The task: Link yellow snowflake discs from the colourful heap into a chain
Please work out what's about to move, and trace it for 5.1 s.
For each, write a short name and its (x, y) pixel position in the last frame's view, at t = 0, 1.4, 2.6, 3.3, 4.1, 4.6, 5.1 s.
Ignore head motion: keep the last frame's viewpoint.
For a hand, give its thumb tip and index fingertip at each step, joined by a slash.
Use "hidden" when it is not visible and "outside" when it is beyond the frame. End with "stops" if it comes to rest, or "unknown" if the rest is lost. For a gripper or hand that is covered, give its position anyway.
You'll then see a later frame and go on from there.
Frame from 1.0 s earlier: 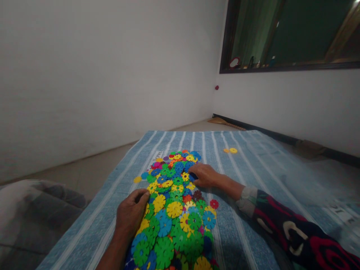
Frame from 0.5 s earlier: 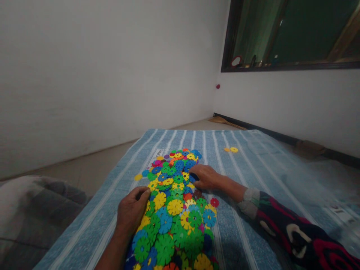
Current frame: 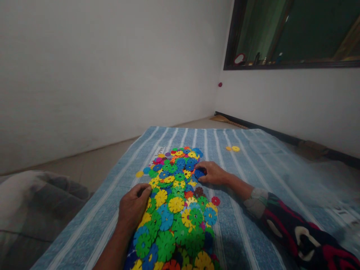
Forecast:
right hand: (201, 180)/(194, 173) (198, 181)/(194, 178) (198, 181)/(194, 179) (198, 161)/(194, 157) (189, 165)/(188, 164) (187, 166)/(186, 162) (184, 166)/(181, 160)

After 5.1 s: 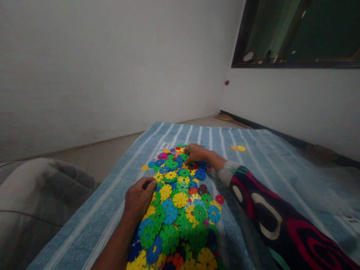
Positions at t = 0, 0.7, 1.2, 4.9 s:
right hand: (188, 163)/(186, 156) (188, 167)/(188, 162) (193, 159)/(192, 156) (228, 149)/(221, 147)

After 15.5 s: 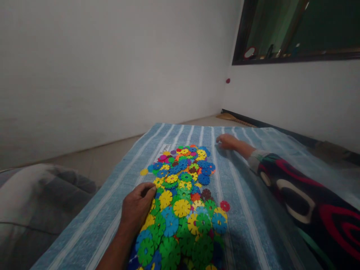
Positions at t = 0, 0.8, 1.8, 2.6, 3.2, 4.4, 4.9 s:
small stack of green snowflake discs: hidden hidden (224, 203) (231, 208) (232, 207) (230, 220) (229, 222)
left hand: (156, 188)/(156, 188) (154, 189)/(157, 190) (157, 188)/(159, 187) (155, 182)/(155, 183) (219, 255)/(219, 244) (221, 218)/(221, 231) (228, 217)/(227, 235)
right hand: (220, 146)/(216, 145) (173, 161)/(172, 160) (224, 201)/(223, 196) (233, 207)/(230, 202) (234, 205)/(230, 201) (239, 227)/(231, 213) (234, 227)/(228, 214)

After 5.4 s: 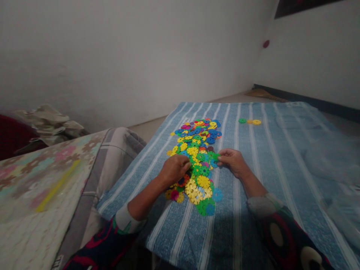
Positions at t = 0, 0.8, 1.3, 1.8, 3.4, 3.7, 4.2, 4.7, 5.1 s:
left hand: (190, 164)/(188, 170) (180, 191)/(178, 193) (176, 190)/(176, 188) (176, 187)/(177, 183) (208, 154)/(211, 157) (209, 156)/(211, 160) (209, 150)/(210, 154) (194, 119)/(191, 117) (194, 121)/(193, 119)
right hand: (218, 158)/(220, 156) (216, 159)/(218, 157) (216, 158)/(217, 157) (215, 159)/(217, 158) (214, 155)/(215, 155) (213, 156)/(214, 155) (214, 155)/(214, 154) (211, 156)/(212, 156) (211, 156)/(211, 156)

